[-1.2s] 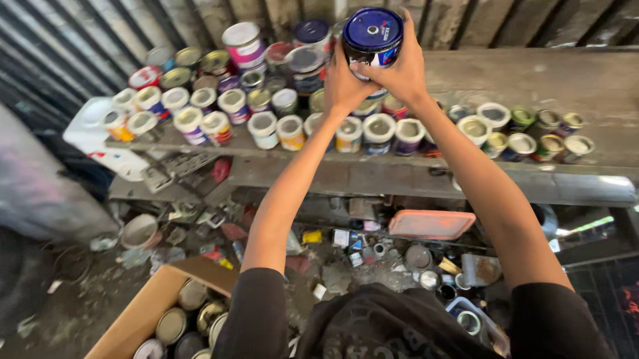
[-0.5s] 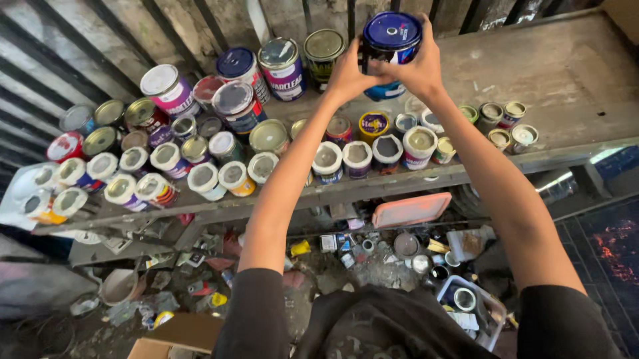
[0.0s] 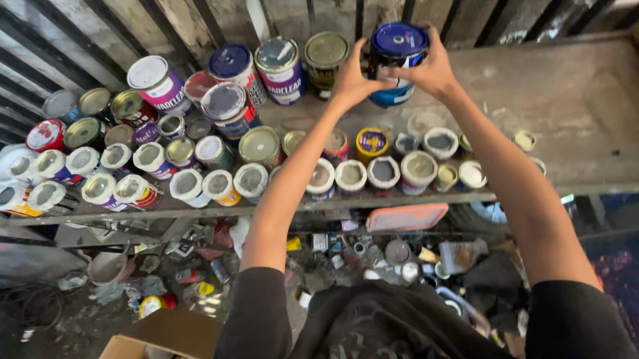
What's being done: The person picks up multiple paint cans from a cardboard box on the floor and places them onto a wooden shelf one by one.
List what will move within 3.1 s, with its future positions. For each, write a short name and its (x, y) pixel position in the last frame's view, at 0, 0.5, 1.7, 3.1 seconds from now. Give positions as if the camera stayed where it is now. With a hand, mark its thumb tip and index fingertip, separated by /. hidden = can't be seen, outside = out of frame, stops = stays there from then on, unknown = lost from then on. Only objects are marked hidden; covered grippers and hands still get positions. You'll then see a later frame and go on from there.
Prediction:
large blue paint can with navy lid: (396, 62) (385, 56) (372, 59) (359, 72)
left hand: (391, 86)/(363, 37) (381, 84)/(364, 29) (375, 89)/(344, 64) (297, 91)/(294, 83)
right hand: (387, 74)/(413, 30) (371, 66)/(407, 24) (364, 83)/(395, 43) (346, 60)/(355, 41)

